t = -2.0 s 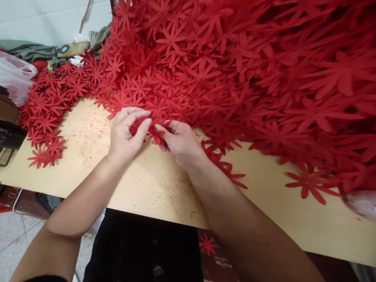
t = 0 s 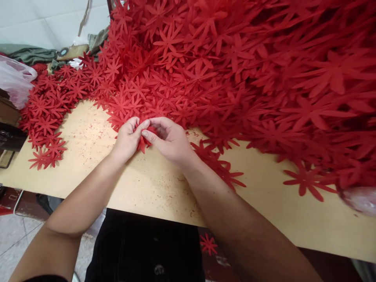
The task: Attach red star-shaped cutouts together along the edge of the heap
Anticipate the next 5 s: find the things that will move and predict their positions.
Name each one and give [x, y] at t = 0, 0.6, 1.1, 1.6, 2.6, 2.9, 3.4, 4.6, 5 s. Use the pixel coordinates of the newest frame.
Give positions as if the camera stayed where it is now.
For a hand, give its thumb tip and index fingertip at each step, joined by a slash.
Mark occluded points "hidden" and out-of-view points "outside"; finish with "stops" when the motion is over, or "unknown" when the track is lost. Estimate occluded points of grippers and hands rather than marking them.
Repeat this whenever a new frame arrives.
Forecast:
stack of red star-shaped cutouts: [143, 137] [152, 124] [153, 126] [151, 125] [158, 125] [163, 119] [169, 119] [154, 119] [163, 120]
left hand: [153, 117]/[140, 131] [161, 132]/[150, 124] [150, 127]/[151, 116] [155, 121]/[141, 130] [146, 114]/[138, 122] [134, 116]/[127, 97] [174, 149]/[164, 124] [142, 118]/[133, 122] [125, 114]/[123, 109]
right hand: [140, 133]/[144, 126] [146, 127]/[153, 122] [166, 111]/[173, 115] [154, 122]/[151, 117] [170, 107]/[176, 123] [160, 116]/[169, 114] [165, 114]/[172, 117] [162, 124]/[165, 106] [169, 133]/[164, 98]

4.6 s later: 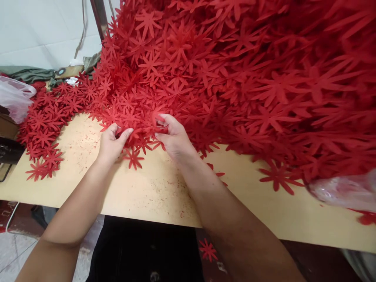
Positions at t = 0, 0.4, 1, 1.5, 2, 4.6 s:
stack of red star-shaped cutouts: [144, 129] [151, 130] [164, 132] [166, 129] [138, 125] [140, 141]
left hand: [133, 129]/[126, 132] [119, 125]/[116, 121] [119, 120]/[115, 103] [134, 118]/[136, 120] [131, 117]/[130, 113] [150, 145]/[137, 153]
right hand: [151, 133]/[152, 118] [157, 141]/[151, 111] [165, 130]/[166, 109] [170, 128]/[173, 110] [141, 135]/[146, 114] unknown

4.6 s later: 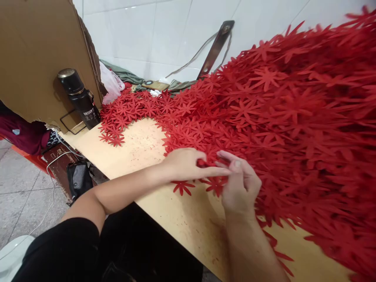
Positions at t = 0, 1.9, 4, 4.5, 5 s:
stack of red star-shaped cutouts: [213, 161] hidden hidden hidden [209, 144]
left hand: [223, 170]/[200, 169] [204, 135]/[226, 131] unknown

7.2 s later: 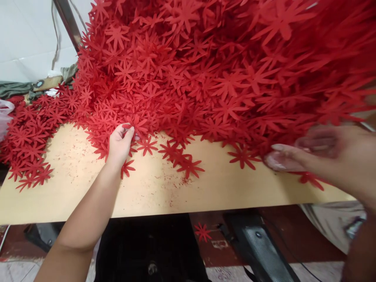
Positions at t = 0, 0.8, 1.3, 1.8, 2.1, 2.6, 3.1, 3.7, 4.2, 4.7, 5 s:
stack of red star-shaped cutouts: [135, 127] [137, 127] [138, 128] [140, 128] [127, 132] [137, 123] [139, 125] [126, 130] [134, 126] [127, 127] [138, 128]
left hand: [136, 126]/[133, 130] [136, 128]/[133, 130] [139, 127]/[134, 129] [133, 127]/[142, 126] [125, 129]/[133, 128] [141, 126]/[138, 128] [144, 128]/[143, 129] [122, 121]/[121, 127] [132, 122]/[131, 125] [122, 121]/[120, 125] [129, 134]/[128, 127]

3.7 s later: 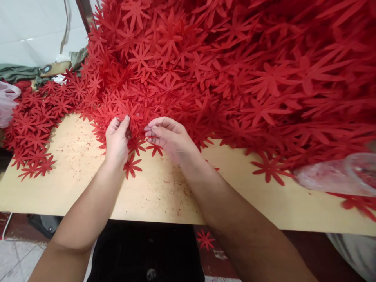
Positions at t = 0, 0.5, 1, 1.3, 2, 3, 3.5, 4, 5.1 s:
stack of red star-shaped cutouts: [135, 125] [145, 122] [136, 122] [148, 124] [150, 124] [145, 123] [151, 126] [137, 121] [150, 122]
left hand: [131, 114]/[129, 121] [143, 117]/[141, 120] [131, 114]/[128, 119] [138, 130]/[138, 122] [153, 127]/[145, 132] [144, 117]/[136, 125] [156, 123]/[145, 130] [138, 113]/[130, 123] [148, 122]/[140, 126]
right hand: [147, 126]/[152, 125] [157, 123]/[160, 121] [159, 123]/[165, 117] [157, 113]/[166, 119] [152, 119]/[158, 124] [155, 121]/[161, 118] [150, 128]/[155, 125] [172, 109]/[178, 112] [150, 128]/[156, 120]

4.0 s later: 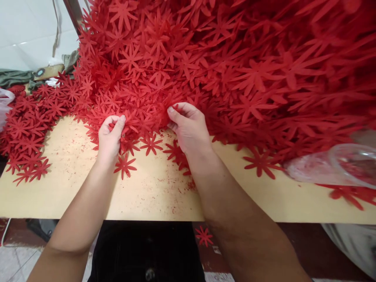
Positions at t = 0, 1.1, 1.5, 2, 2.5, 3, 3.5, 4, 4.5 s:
stack of red star-shaped cutouts: [129, 122] [142, 122] [125, 121] [143, 125] [121, 120] [147, 126] [111, 130] [129, 131] [136, 126]
red star-shaped cutout: hidden hidden hidden hidden hidden hidden hidden [138, 154] [146, 151]
left hand: [130, 114]/[122, 124] [140, 123]/[133, 127] [125, 114]/[120, 119] [147, 127]/[142, 131] [119, 112]/[113, 115] [151, 126]/[146, 125] [116, 111]/[114, 121] unknown
right hand: [163, 109]/[170, 111] [143, 128]/[148, 120] [152, 116]/[161, 115] [143, 123]/[150, 117] [151, 120]/[157, 109] [145, 117]/[157, 122] [151, 116]/[155, 110] [125, 140]/[131, 131] [137, 128]/[142, 125]

